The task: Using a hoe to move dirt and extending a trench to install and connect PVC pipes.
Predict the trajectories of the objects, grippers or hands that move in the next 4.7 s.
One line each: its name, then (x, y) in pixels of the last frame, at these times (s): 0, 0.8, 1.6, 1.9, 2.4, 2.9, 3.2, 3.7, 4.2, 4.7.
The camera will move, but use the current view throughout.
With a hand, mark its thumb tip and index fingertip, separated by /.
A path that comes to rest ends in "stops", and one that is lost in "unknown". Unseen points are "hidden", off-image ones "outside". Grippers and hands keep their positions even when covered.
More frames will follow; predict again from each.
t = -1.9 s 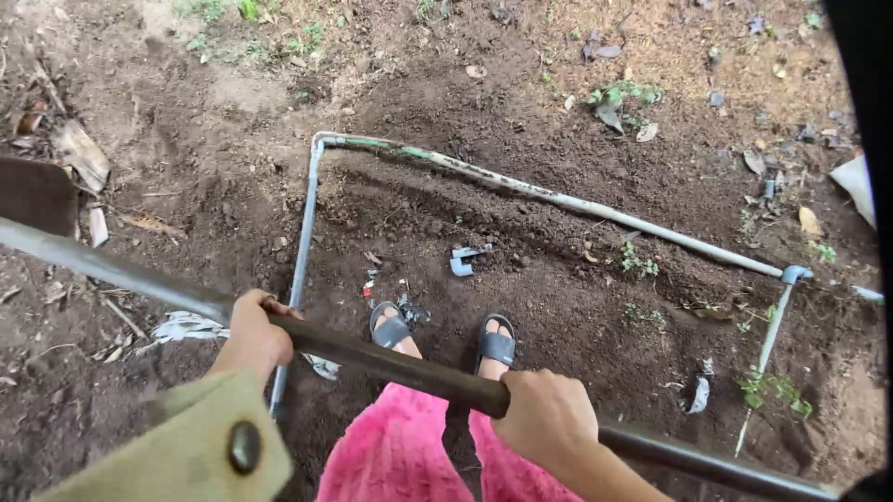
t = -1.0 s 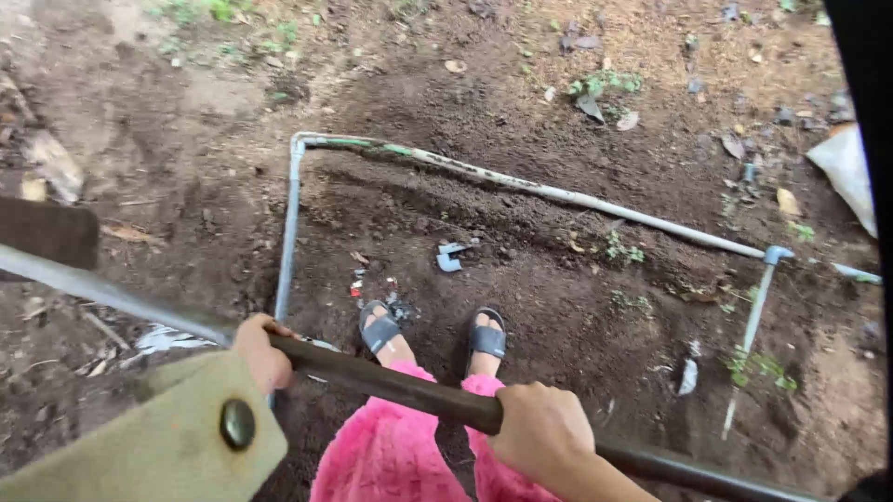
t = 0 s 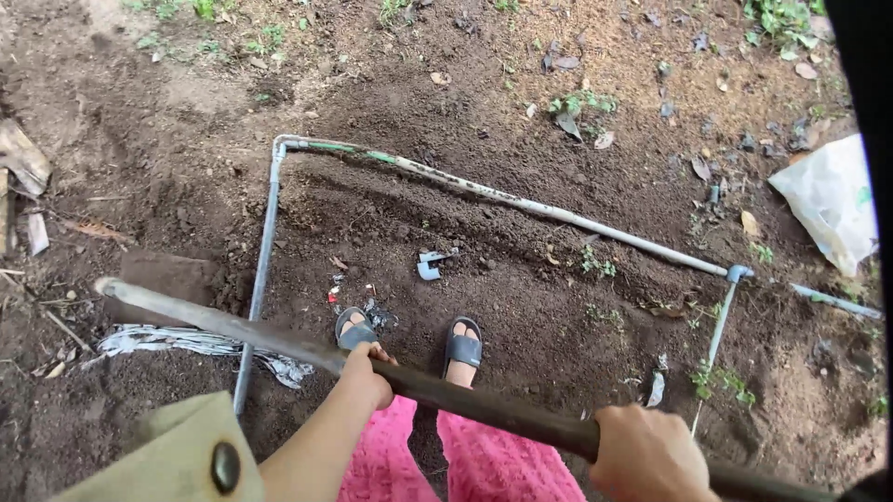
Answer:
long-handled metal hoe: (405, 382) (374, 377) (354, 362) (378, 374) (381, 326) (357, 307) (373, 297) (377, 269) (370, 275) (413, 281)
left hand: (380, 348)/(376, 352) (347, 345)/(349, 350) (327, 330)/(323, 337) (411, 361)/(408, 364) (330, 299)/(329, 303) (326, 294)/(320, 297) (334, 277)/(341, 273) (326, 251)/(324, 255) (339, 245)/(334, 254) (373, 257)/(374, 265)
right hand: (605, 459)/(603, 452) (548, 465)/(560, 463) (547, 438)/(546, 427) (614, 488)/(625, 484) (555, 391)/(549, 387) (537, 346)/(552, 338) (551, 343)/(563, 336) (600, 296)/(595, 286) (597, 337)/(602, 327) (588, 344)/(621, 341)

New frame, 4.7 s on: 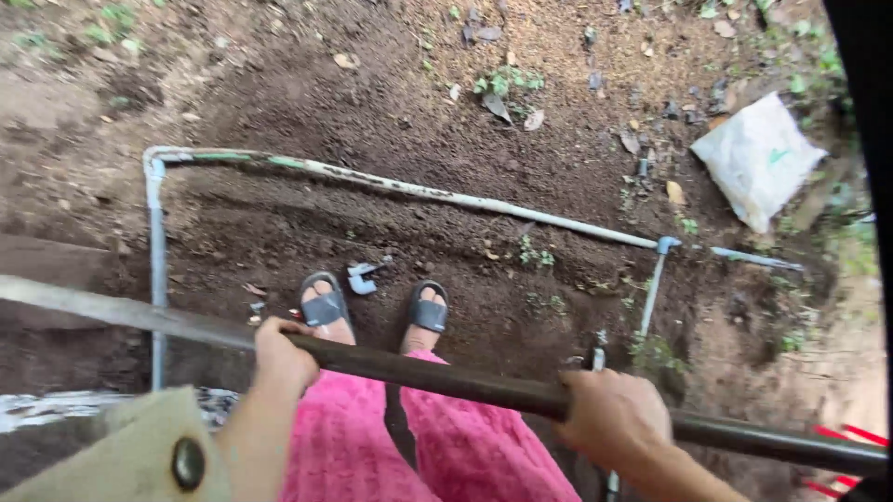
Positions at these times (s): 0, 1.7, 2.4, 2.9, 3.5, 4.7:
long-handled metal hoe: (342, 358) (354, 388) (296, 373) (266, 389) (352, 399) (251, 331)
left hand: (297, 320)/(298, 330) (307, 359)/(304, 365) (206, 344)/(205, 352) (209, 370)/(207, 379) (288, 395)/(292, 395) (157, 290)/(150, 297)
right hand: (535, 420)/(569, 406) (565, 435)/(570, 424) (484, 410)/(488, 408) (498, 388)/(499, 384) (557, 411)/(561, 400) (454, 385)/(460, 379)

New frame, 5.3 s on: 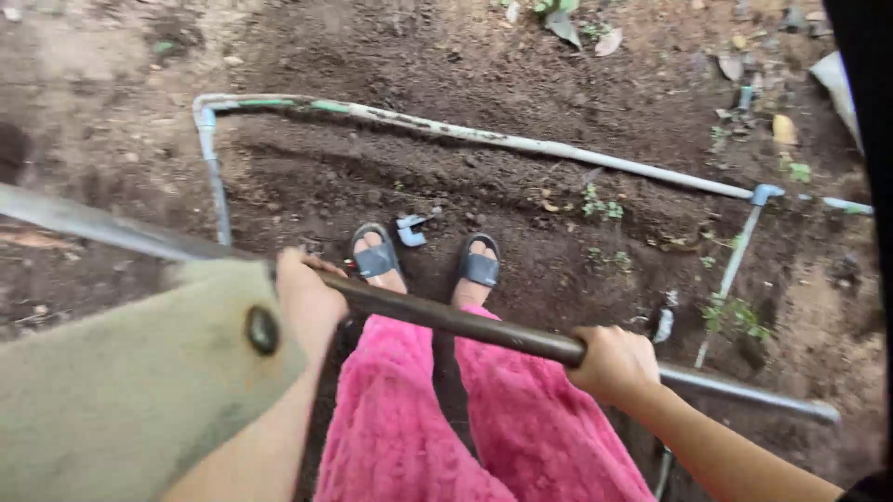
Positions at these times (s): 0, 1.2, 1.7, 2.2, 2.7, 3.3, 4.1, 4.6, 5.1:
long-handled metal hoe: (349, 293) (363, 259) (333, 311) (419, 350) (310, 355) (330, 368) (342, 438) (356, 429) (327, 421)
left hand: (312, 256)/(310, 264) (321, 255)/(291, 217) (284, 265)/(278, 275) (385, 310)/(378, 313) (181, 306)/(178, 321) (301, 347)/(299, 345) (326, 399)/(324, 411) (334, 374)/(331, 383) (302, 353)/(313, 361)
right hand: (561, 369)/(572, 355) (551, 348)/(569, 341) (550, 389)/(546, 382) (644, 436)/(648, 421) (520, 377)/(522, 372) (562, 412)/(563, 402) (585, 495)/(587, 486) outside (523, 486)/(526, 477)

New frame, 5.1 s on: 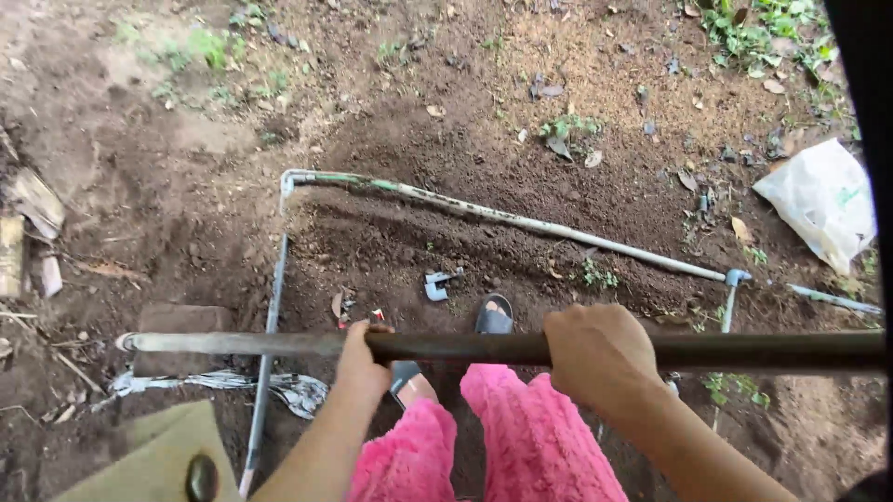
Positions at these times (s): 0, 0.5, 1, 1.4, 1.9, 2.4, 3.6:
long-handled metal hoe: (398, 347) (392, 381) (378, 448) (342, 444) (285, 474) outside outside
left hand: (367, 322)/(376, 327) (362, 349)/(362, 346) (347, 396)/(345, 395) (330, 386)/(326, 386) (296, 405)/(286, 412) (276, 459)/(267, 470) outside
right hand: (565, 356)/(565, 359) (530, 397)/(526, 402) outside outside outside outside outside

